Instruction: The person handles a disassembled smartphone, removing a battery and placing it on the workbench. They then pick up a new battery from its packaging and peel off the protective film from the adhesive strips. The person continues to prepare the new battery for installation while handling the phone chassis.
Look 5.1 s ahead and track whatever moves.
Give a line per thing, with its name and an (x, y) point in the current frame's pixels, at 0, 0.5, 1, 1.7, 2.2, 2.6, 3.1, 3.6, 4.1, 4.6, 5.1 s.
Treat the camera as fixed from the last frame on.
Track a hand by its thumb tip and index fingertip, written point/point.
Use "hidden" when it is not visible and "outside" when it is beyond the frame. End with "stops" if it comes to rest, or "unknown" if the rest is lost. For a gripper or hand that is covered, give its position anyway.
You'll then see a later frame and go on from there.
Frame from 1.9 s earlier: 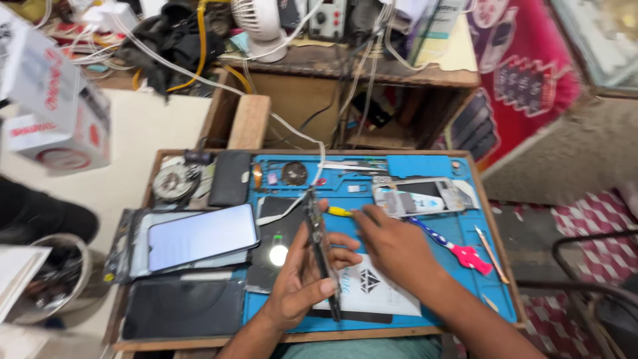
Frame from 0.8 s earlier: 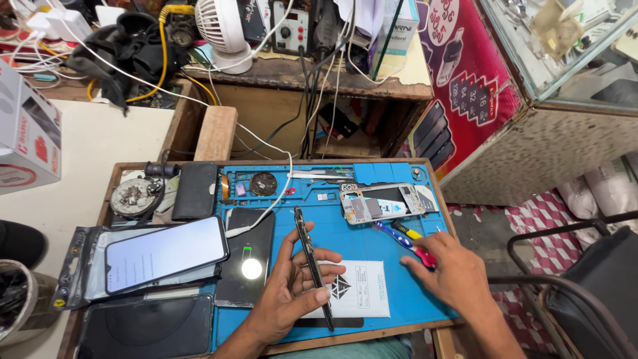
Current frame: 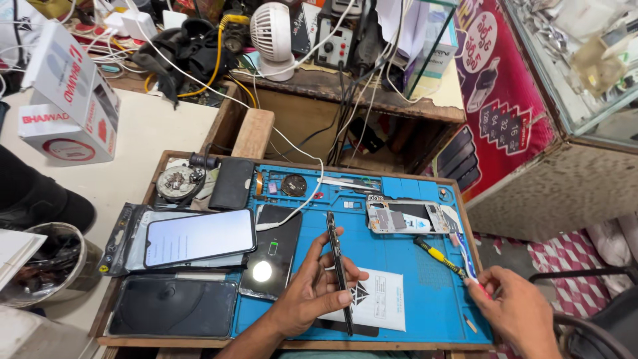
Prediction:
opened phone chassis with orange flex cables: (340, 272) (339, 276) (338, 268) (332, 254) (338, 251) (332, 251) (339, 267) (330, 262) (348, 288) stops
pink and blue toothbrush: (470, 267) (451, 281) (466, 286) stops
white packet with diamond logo: (367, 298) (367, 298) (367, 298) (367, 277) (347, 255) (363, 278) (369, 298) (356, 293) (345, 291) stops
left hand: (347, 292)/(337, 230) (345, 295)/(337, 235) (344, 287)/(335, 232) (343, 277)/(334, 223) (351, 278)/(337, 228) (344, 277)/(332, 225) (347, 275)/(330, 230) (344, 283)/(321, 221) (346, 311)/(360, 250) (340, 296)/(363, 270) (347, 299)/(361, 263)
right hand: (469, 283)/(484, 282) (448, 291)/(471, 302) (415, 275)/(436, 255) (370, 282)/(367, 273) (371, 281)/(372, 275) (360, 274)/(363, 268) (383, 298)/(384, 288) (365, 320)/(363, 299) (392, 294)/(387, 281) (362, 269)/(360, 256) (359, 268)/(357, 259)

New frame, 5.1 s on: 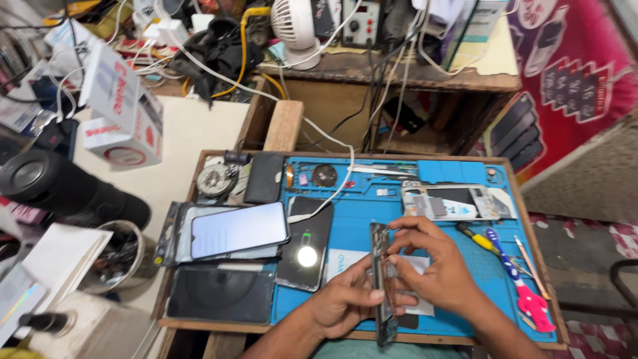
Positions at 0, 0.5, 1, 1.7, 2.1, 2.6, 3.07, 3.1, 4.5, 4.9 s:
opened phone chassis with orange flex cables: (383, 283) (384, 279) (389, 268) (370, 256) (378, 254) (379, 220) (400, 242) (402, 244) (387, 242) (369, 235)
white packet with diamond logo: (379, 282) (379, 282) (379, 282) (399, 277) (392, 289) (372, 289) stops
left hand: (380, 291)/(397, 253) (381, 284)/(395, 253) (384, 285)/(405, 254) (378, 279)/(365, 219) (390, 291)/(378, 217) (372, 237)/(381, 177) (398, 275)/(413, 198) (400, 279)/(414, 200) (401, 265)/(393, 201) (379, 224)/(381, 195)
right hand: (394, 259)/(391, 249) (393, 258)/(390, 248) (399, 255)/(402, 250) (413, 291)/(411, 281) (419, 294)/(403, 242) (410, 300)/(404, 279) (433, 287)/(418, 248) (434, 287)/(417, 248) (424, 256)/(403, 239) (420, 256)/(421, 244)

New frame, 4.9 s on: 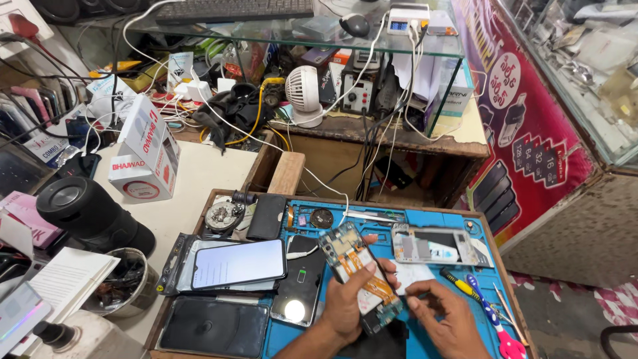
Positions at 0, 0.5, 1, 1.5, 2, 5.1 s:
opened phone chassis with orange flex cables: (361, 277) (355, 275) (349, 278) (360, 292) (363, 302) (361, 279)
white packet with diamond logo: (404, 276) (394, 286) (392, 307) stops
left hand: (371, 266)/(373, 240) (364, 263)/(367, 241) (357, 268)/(362, 242) (358, 276)/(373, 249) (367, 292)/(373, 264) (384, 281)/(375, 254)
right hand: (409, 303)/(409, 292) (398, 321)/(402, 287) (397, 311)/(398, 298) (404, 347)/(407, 340) (419, 345)/(414, 334) unknown

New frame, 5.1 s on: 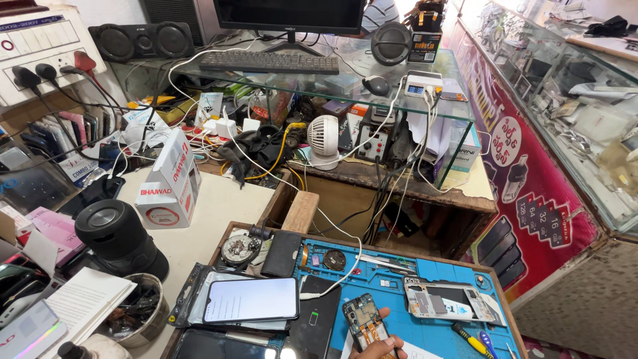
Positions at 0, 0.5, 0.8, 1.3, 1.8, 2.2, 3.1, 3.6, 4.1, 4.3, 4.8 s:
opened phone chassis with orange flex cables: (369, 329) (375, 336) outside outside outside outside outside outside outside outside (377, 351)
left hand: (393, 333)/(384, 303) (390, 338)/(388, 314) (386, 357)/(391, 330) (384, 356)/(390, 329) outside/(388, 331) (384, 350)/(389, 325) (379, 338)/(390, 323) (380, 342)/(393, 329) (383, 339)/(394, 326) (382, 340)/(393, 327) (383, 336)/(391, 321)

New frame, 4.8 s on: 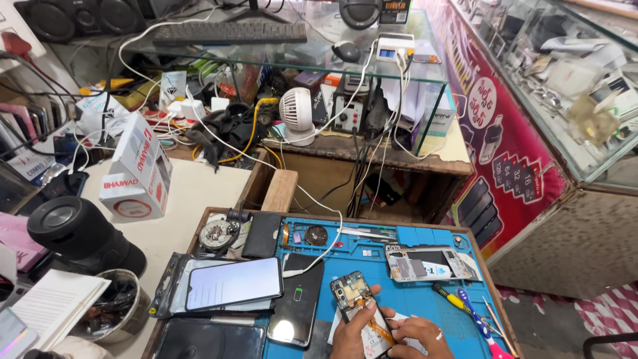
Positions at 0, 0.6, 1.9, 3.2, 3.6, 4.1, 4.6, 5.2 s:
opened phone chassis with orange flex cables: (364, 317) (363, 317) (364, 327) (360, 309) (362, 306) (367, 304) (365, 319) (388, 310)
flat copper-backed phone panel: hidden hidden hidden hidden hidden (349, 305) (348, 325) (357, 325)
left hand: (369, 302)/(376, 288) (369, 303)/(374, 288) (370, 306)/(376, 290) (375, 307)/(363, 279) (388, 307)/(362, 273) (383, 306)/(365, 272) (367, 320)/(363, 283) (325, 306)/(367, 290)
right hand: (390, 352)/(389, 344) (389, 355)/(390, 352) outside/(393, 354) (400, 330)/(394, 313) (393, 326)/(388, 304) (403, 325)/(397, 309) outside/(395, 319) outside/(419, 311)

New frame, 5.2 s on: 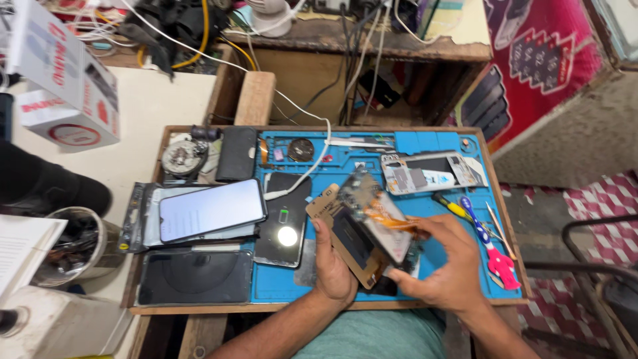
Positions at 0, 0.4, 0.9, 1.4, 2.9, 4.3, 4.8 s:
opened phone chassis with orange flex cables: (382, 221) (440, 199) (444, 182) (425, 176) (417, 173) (409, 174) (409, 174)
flat copper-backed phone panel: (348, 237) (349, 232) (347, 234) (352, 237) (347, 241) (313, 219) (318, 220)
left hand: (313, 223)/(359, 202) (341, 209)/(352, 192) (361, 220)/(367, 201) (371, 223)/(367, 207) (364, 219)/(365, 210) (279, 214)/(332, 177) (277, 213)/(335, 179)
right hand: (394, 272)/(415, 221) (441, 243)/(467, 203) (446, 223)/(479, 187) (459, 208)/(451, 160) (441, 199)/(434, 146) unknown

